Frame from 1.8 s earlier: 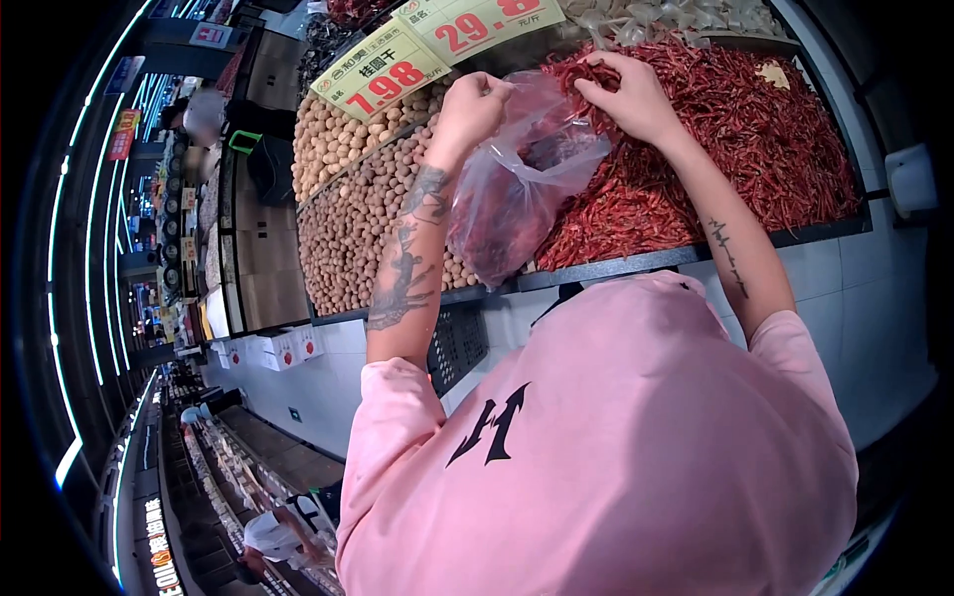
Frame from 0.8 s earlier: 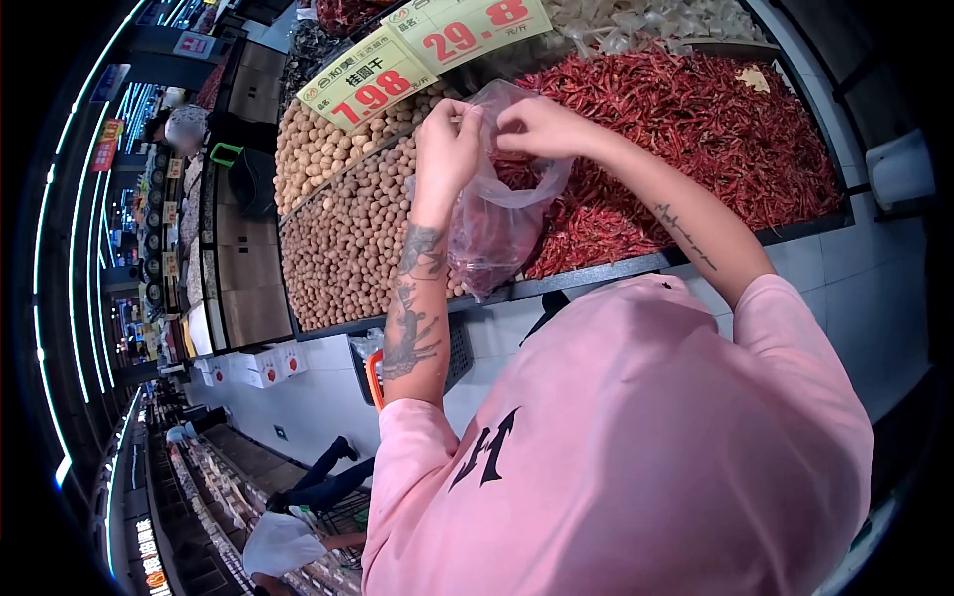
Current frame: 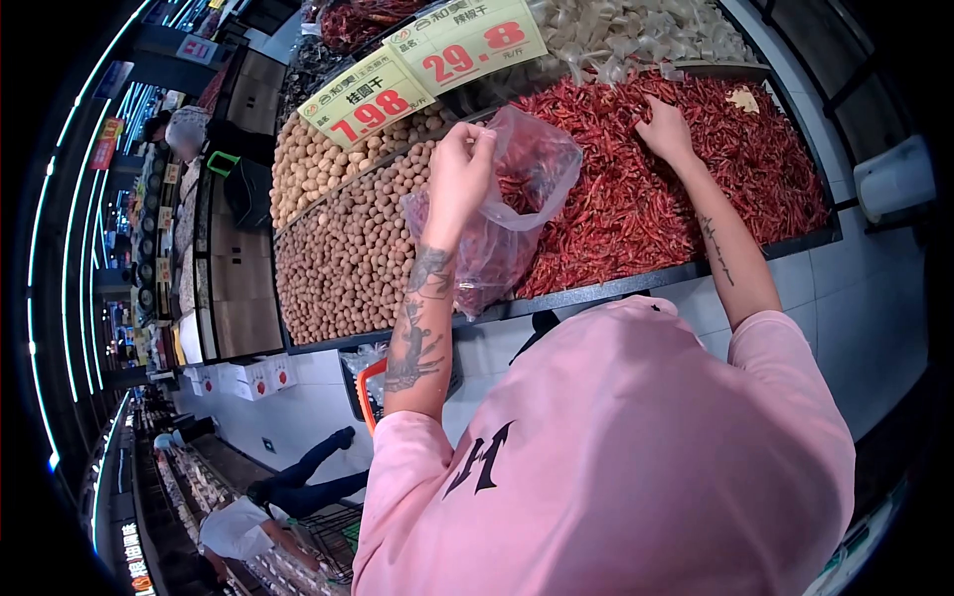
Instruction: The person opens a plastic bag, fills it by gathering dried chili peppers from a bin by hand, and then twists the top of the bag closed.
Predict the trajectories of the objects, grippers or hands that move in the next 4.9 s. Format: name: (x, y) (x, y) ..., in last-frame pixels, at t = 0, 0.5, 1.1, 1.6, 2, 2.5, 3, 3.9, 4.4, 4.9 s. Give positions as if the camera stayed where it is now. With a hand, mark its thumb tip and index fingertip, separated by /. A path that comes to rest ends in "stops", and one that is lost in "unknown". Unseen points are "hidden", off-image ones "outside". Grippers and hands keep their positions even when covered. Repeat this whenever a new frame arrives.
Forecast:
clear plastic bag: (499, 212) (488, 234) (506, 209) (512, 208) (506, 213) (500, 209) (499, 201) stops
small clear wrapped packet: hidden hidden hidden hidden hidden hidden hidden (612, 100) (624, 112) (588, 41)
left hand: (489, 134)/(484, 145) (499, 125)/(494, 131) (474, 145)/(475, 152) (478, 138)/(481, 146) (474, 152)/(475, 158) (470, 151)/(475, 156) (471, 145)/(474, 149) (480, 139)/(483, 144) stops
right hand: (634, 120)/(643, 98) (523, 180)/(520, 167) (577, 145)/(577, 135) (672, 125)/(669, 117) (669, 129)/(673, 126) (656, 98)/(663, 96) (613, 48)/(627, 44) (602, 107)/(617, 109) (628, 108)/(628, 110) (592, 31)/(592, 37)

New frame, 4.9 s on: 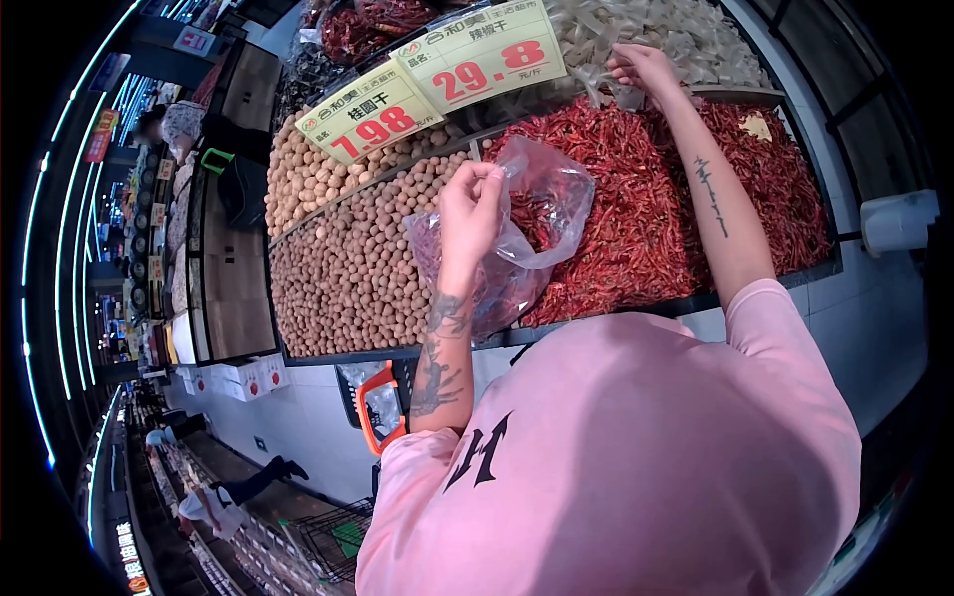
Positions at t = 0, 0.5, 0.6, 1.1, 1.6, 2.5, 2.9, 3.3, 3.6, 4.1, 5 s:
right hand: (614, 53)/(613, 58) (596, 175)/(616, 142) (595, 174)/(617, 139) (648, 126)/(654, 118) (621, 112)/(632, 111) (634, 64)/(631, 66) (654, 116)/(660, 103) (666, 113)/(668, 109) (672, 101)/(671, 104) (673, 77)/(687, 75) (589, 95)/(605, 75)

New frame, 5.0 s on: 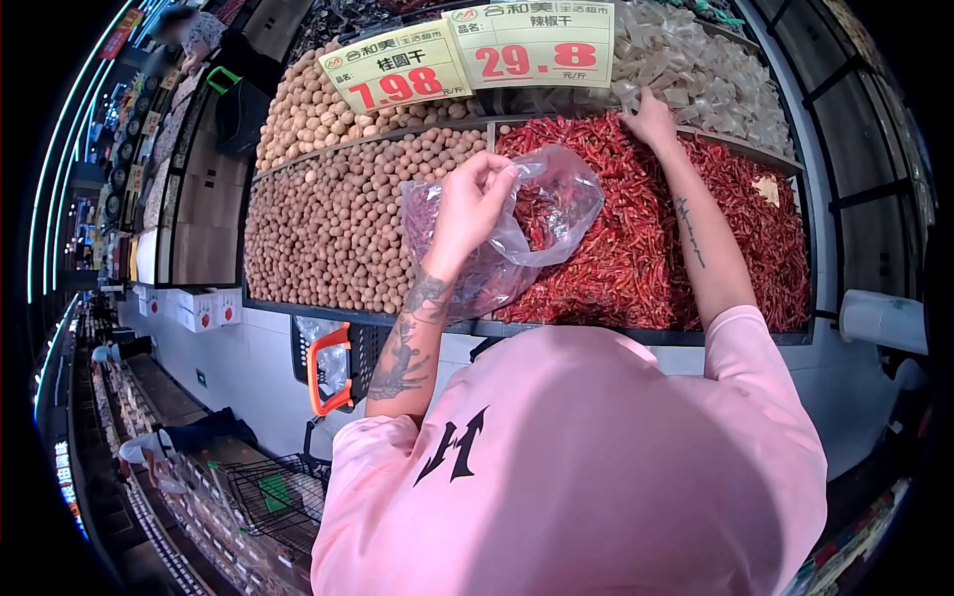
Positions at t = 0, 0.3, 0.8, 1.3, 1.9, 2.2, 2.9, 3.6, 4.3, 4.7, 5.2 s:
left hand: (512, 173)/(509, 175) (504, 174)/(503, 176) (502, 176)/(500, 178) (512, 171)/(510, 174) (498, 183)/(498, 185) (505, 176)/(505, 177) (508, 156)/(509, 157) (514, 127)/(513, 110) (532, 138)/(534, 124) (524, 140)/(527, 125) (527, 129)/(532, 114)
right hand: (621, 112)/(643, 98) (617, 96)/(629, 92) (622, 87)/(637, 76) (586, 133)/(594, 118) (571, 118)/(557, 100) (597, 188)/(616, 153) (643, 157)/(655, 143) (518, 202)/(520, 179) (642, 223)/(663, 194) (677, 167)/(694, 161) (516, 204)/(522, 186)

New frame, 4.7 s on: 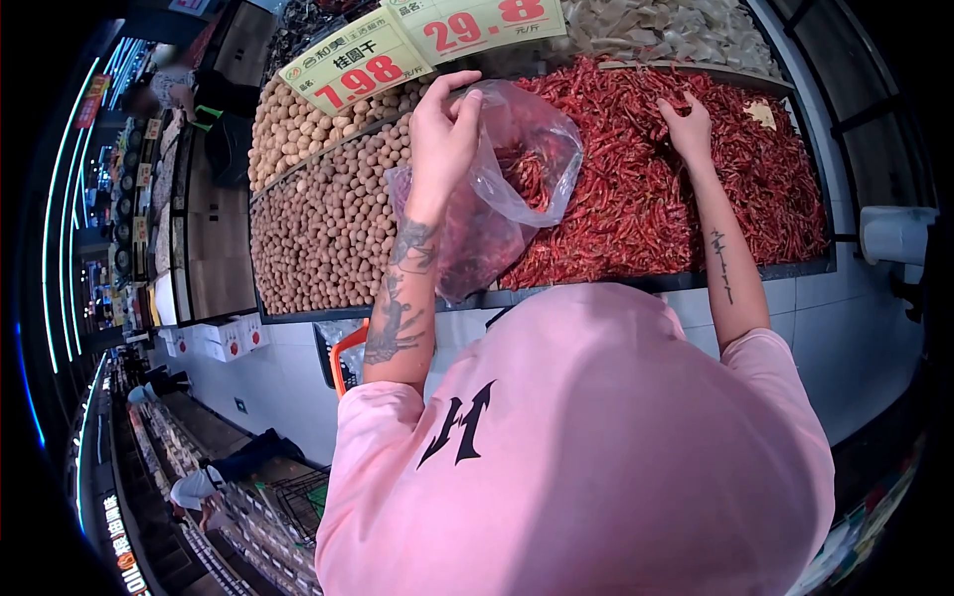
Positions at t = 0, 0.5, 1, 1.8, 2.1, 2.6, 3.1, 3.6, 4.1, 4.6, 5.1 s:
clear plastic bag: (493, 191) (504, 197) (510, 192) (499, 195) (482, 209) (476, 216) (484, 212) (490, 210) (474, 216) (485, 215) (483, 212)
handful of dried red chilies: hidden hidden (675, 168) (629, 111) (491, 162) hidden hidden hidden hidden hidden hidden
handful of dried red chilies: hidden hidden hidden hidden hidden hidden hidden (674, 117) (488, 175) hidden hidden
left hand: (479, 97)/(480, 82) (477, 85)/(481, 70) (481, 90)/(485, 76) (479, 94)/(484, 79) (461, 96)/(465, 79) (417, 119)/(420, 103) (429, 115)/(432, 100) (442, 112)/(447, 97) (437, 111)/(441, 95) stops
right hand: (657, 100)/(674, 92) (495, 166)/(498, 148) (644, 172)/(672, 135) (606, 110)/(619, 90) (478, 177)/(475, 143) (529, 227)/(528, 202) (598, 160)/(625, 121) (656, 113)/(664, 101) (482, 191)/(481, 160) (604, 197)/(631, 144) (635, 151)/(659, 120)

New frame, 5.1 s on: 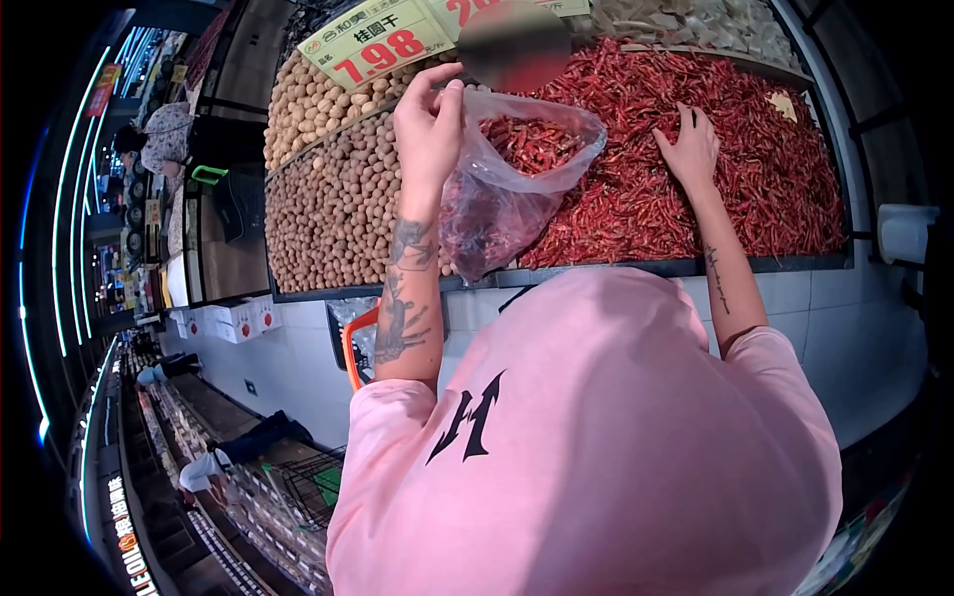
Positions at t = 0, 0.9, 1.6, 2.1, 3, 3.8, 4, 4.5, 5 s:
clear plastic bag: (507, 182) (520, 179) (518, 178) (522, 176) (519, 177) (520, 174) (523, 172) (518, 174) (524, 169)
handful of dried red chilies: hidden hidden hidden (689, 136) (674, 115) (676, 134) (676, 138) (667, 138) (657, 123)
left hand: (457, 83)/(464, 69) (470, 79)/(475, 65) (470, 81)/(475, 71) (474, 77)/(481, 70) (470, 80)/(477, 72) (470, 81)/(478, 72) (474, 80)/(481, 73) (467, 81)/(475, 73) (488, 70)/(496, 61)
right hand: (658, 134)/(682, 104) (700, 102)/(713, 102) (717, 99)/(713, 122) (677, 97)/(677, 111) (685, 73)/(665, 84) (701, 108)/(697, 126) (665, 101)/(668, 119) (659, 102)/(648, 98) (671, 93)/(648, 93)

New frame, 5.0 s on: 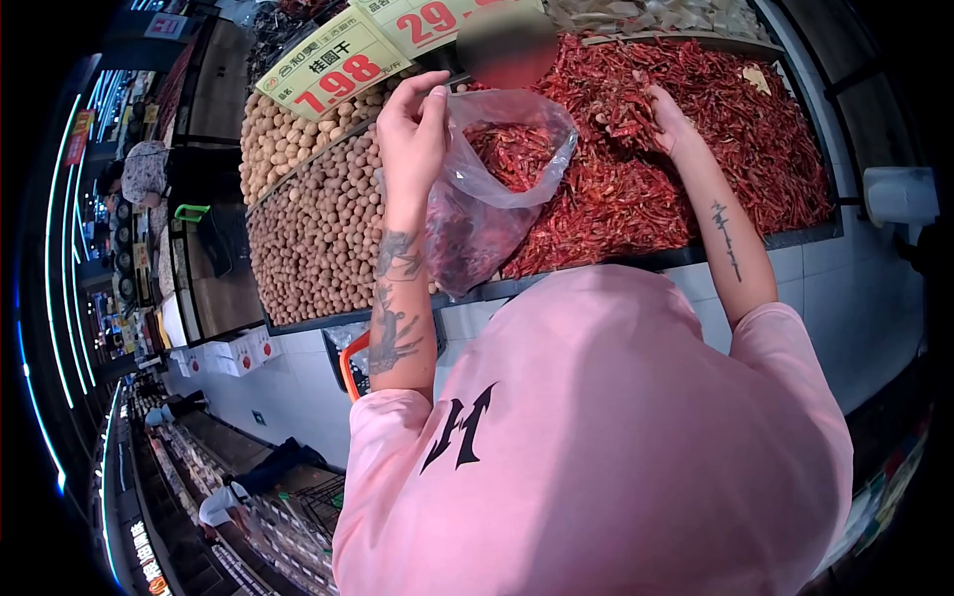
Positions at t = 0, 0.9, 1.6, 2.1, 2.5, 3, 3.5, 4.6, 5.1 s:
clear plastic bag: (490, 186) (485, 191) (489, 184) (487, 188) (484, 195) (476, 200) (459, 202) (444, 153) (410, 117)
handful of dried red chilies: hidden hidden (620, 133) (617, 120) (582, 117) hidden hidden hidden hidden
left hand: (441, 89)/(449, 79) (428, 87)/(438, 77) (444, 84)/(455, 76) (442, 85)/(453, 75) (446, 85)/(456, 75) (431, 95)/(439, 83) (383, 101)/(387, 83) (332, 67)/(315, 77) (257, 92)/(268, 80)
right hand: (637, 83)/(613, 86) (584, 68)/(570, 85) (616, 94)/(619, 108) (625, 82)/(603, 92) (588, 73)/(565, 80) (539, 104)/(524, 121) (541, 169)/(534, 160) (520, 53)/(516, 39) outside

